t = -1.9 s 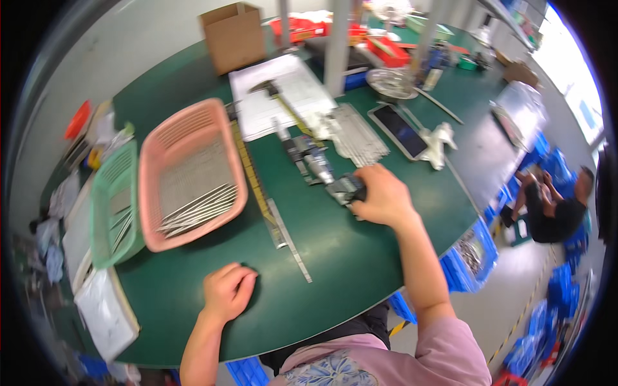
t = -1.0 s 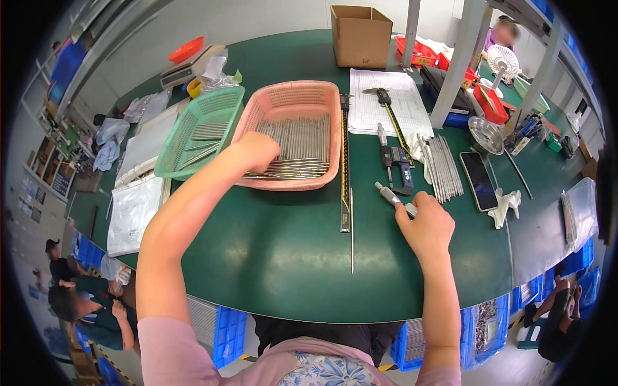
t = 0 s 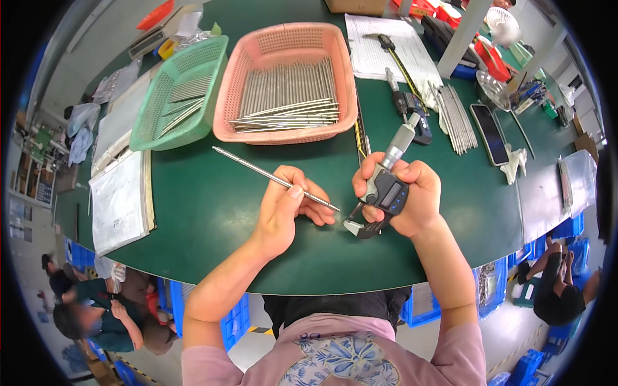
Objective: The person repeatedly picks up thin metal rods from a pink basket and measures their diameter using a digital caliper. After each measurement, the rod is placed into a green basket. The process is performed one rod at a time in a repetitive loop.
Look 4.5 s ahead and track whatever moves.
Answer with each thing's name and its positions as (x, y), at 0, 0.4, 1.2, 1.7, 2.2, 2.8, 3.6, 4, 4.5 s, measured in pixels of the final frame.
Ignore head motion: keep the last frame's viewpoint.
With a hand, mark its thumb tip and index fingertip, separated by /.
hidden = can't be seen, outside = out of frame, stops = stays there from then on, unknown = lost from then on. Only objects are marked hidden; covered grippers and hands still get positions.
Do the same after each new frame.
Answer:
thin metal rod: (276, 179) (288, 191) (291, 192) (291, 193) (292, 195) (293, 196) (294, 202) stops
left hand: (298, 181)/(301, 184) (312, 199)/(311, 199) (316, 203)/(317, 201) (316, 205)/(316, 201) (320, 206)/(318, 203) (333, 222)/(314, 202) (335, 228)/(322, 211) stops
right hand: (409, 160)/(369, 171) (420, 152)/(378, 179) (414, 153)/(372, 184) (411, 152)/(366, 185) (415, 151)/(367, 186) (406, 152)/(362, 186) (405, 150)/(363, 186) (406, 155)/(362, 187) (410, 151)/(363, 187)

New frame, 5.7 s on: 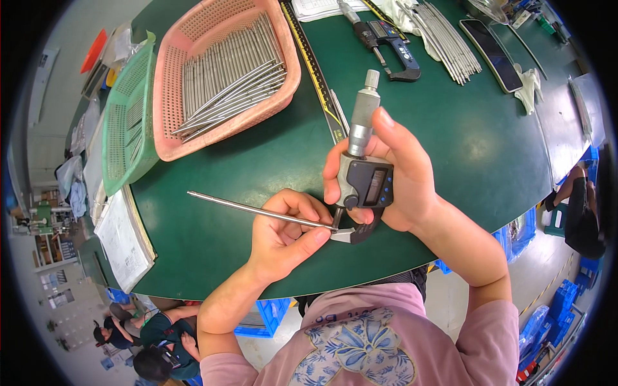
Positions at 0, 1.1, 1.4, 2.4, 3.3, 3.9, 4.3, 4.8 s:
grey digital micrometer: (365, 180) (366, 180) (363, 180) (363, 183) (361, 185) (365, 179) (393, 138) (366, 150)
thin metal rod: (262, 210) (259, 211) (260, 209) (257, 219) (257, 230) (227, 223) (325, 206) (247, 204)
left hand: (325, 234)/(313, 217) (322, 231)/(308, 214) (320, 227)/(306, 214) (324, 237)/(309, 222) (325, 245)/(311, 233) (303, 249)/(303, 230) (304, 276)/(324, 256) (270, 265)/(268, 180)
right hand: (382, 105)/(336, 173) (383, 104)/(332, 172) (379, 107)/(329, 171) (379, 108)/(327, 172) (371, 110)/(331, 179) (379, 109)/(332, 170) (361, 147)/(360, 129) (337, 161)/(338, 145)

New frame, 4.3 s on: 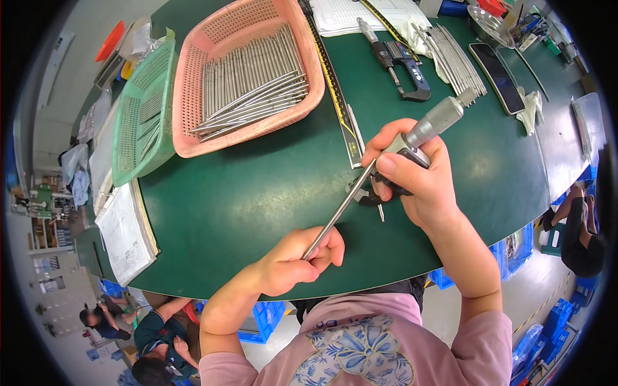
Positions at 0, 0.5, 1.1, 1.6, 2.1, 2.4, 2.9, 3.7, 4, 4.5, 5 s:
grey digital micrometer: (406, 152) (379, 162) (383, 185) (378, 193) stops
thin metal rod: (339, 211) (267, 204) (270, 224) (275, 226) (276, 228) (279, 214) (276, 223) stops
left hand: (313, 277)/(333, 260) (285, 263)/(289, 183) (315, 228)/(324, 223) (325, 237)/(333, 231) (328, 241)/(333, 233) (333, 236)/(332, 226) (333, 241)/(326, 227) (338, 245)/(331, 230) (335, 243)/(327, 232) (336, 244)/(329, 233) (334, 236)/(328, 229)
right hand: (377, 158)/(376, 143) (353, 171)/(354, 156) (406, 122)/(352, 171) (394, 131)/(346, 182) (389, 130)/(347, 186) (393, 127)/(349, 183) (389, 131)/(344, 180) (384, 133)/(345, 186) (390, 132)/(343, 183) (387, 132)/(345, 188) (392, 130)/(347, 187)

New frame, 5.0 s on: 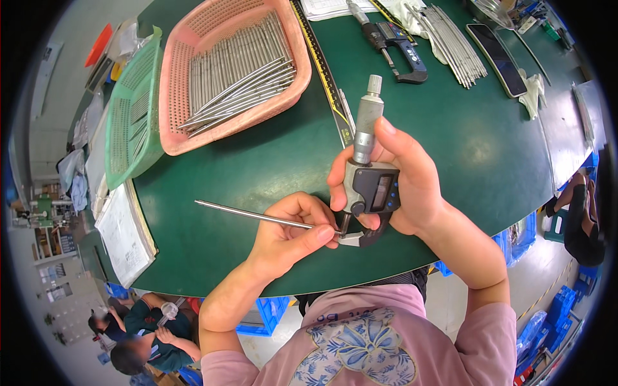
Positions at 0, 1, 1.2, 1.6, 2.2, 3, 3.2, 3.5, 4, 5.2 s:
grey digital micrometer: (371, 186) (370, 187) (368, 187) (368, 187) (379, 178) (373, 183) (368, 182) (366, 183) (384, 163) (381, 172)
thin metal rod: (268, 218) (267, 226) (268, 227) (269, 226) (108, 173) hidden hidden hidden hidden hidden
thin metal rod: hidden hidden hidden hidden hidden hidden hidden hidden (210, 176) (259, 195)
left hand: (329, 230)/(322, 222) (331, 241)/(319, 224) (329, 245)/(320, 226) (328, 238)/(322, 222) (159, 195)/(165, 183) (155, 127)/(152, 116) (200, 128)/(197, 119) (196, 123)/(192, 116) (253, 183)/(260, 173) (309, 216)/(303, 200)
right hand: (385, 114)/(339, 178) (381, 116)/(337, 177) (377, 115)/(337, 182) (381, 112)/(335, 179) (400, 111)/(348, 164) (390, 120)/(342, 168) (382, 123)/(338, 168) (377, 124)/(334, 169) (414, 100)/(354, 144) (410, 100)/(347, 160)

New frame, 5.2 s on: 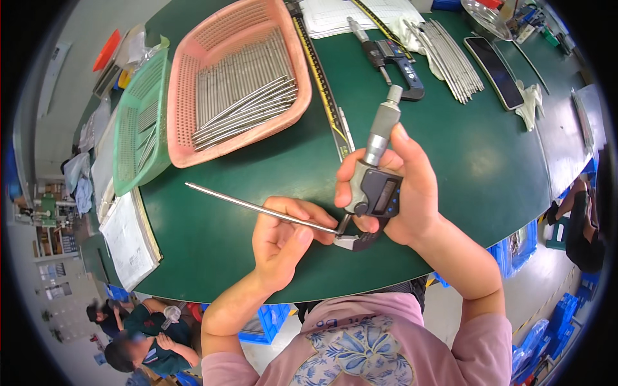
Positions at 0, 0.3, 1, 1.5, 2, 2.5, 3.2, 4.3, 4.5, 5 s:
grey digital micrometer: (375, 189) (372, 190) (369, 189) (371, 190) (369, 189) (370, 192) (369, 192) (363, 196) (374, 172) (393, 156)
thin metal rod: (262, 208) (261, 209) (262, 213) (263, 216) (264, 218) (266, 222) (265, 229) (258, 232) (293, 191) (326, 213)
left hand: (308, 229)/(302, 214) (318, 232)/(301, 215) (319, 234)/(303, 217) (319, 237)/(307, 217) (318, 234)/(305, 218) (323, 239)/(312, 223) (324, 242)/(312, 225) (310, 238)/(308, 224) (303, 257)/(315, 239) (306, 268)/(324, 223)
right hand: (403, 121)/(344, 177) (402, 122)/(342, 179) (390, 125)/(339, 176) (390, 122)/(342, 181) (387, 128)/(338, 176) (384, 127)/(341, 182) (383, 130)/(336, 182) (380, 126)/(334, 185) (367, 150)/(354, 154) (365, 154)/(368, 139)

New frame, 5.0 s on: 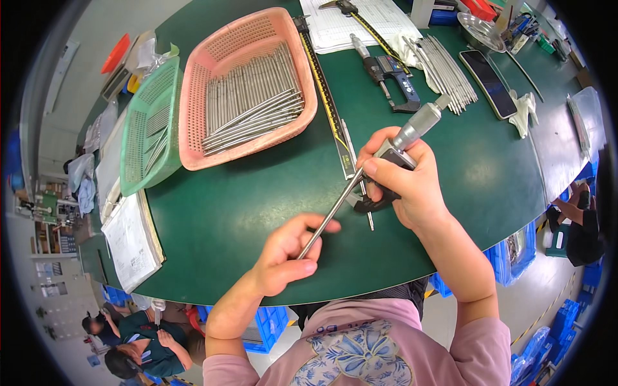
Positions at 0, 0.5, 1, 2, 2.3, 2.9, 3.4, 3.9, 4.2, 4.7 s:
grey digital micrometer: (392, 162) (357, 198) (372, 196) (368, 202) stops
thin metal rod: (330, 214) (259, 236) (269, 223) (271, 225) (272, 224) (271, 226) (272, 234) (276, 221) (272, 231) (274, 234)
left hand: (310, 266)/(328, 225) (307, 224)/(312, 209) (316, 231)/(325, 228) (321, 237)/(327, 232) (320, 235)/(326, 229) (324, 239)/(320, 228) (327, 248)/(324, 232) (325, 236)/(322, 230) (326, 245)/(321, 229) (328, 249)/(325, 232)
right hand: (367, 160)/(370, 147) (336, 208)/(336, 195) (388, 140)/(346, 184) (382, 141)/(343, 193) (387, 139)/(342, 189) (382, 138)/(339, 187) (378, 140)/(339, 194) (378, 140)/(338, 189) (377, 144)/(337, 187) (374, 144)/(339, 193)

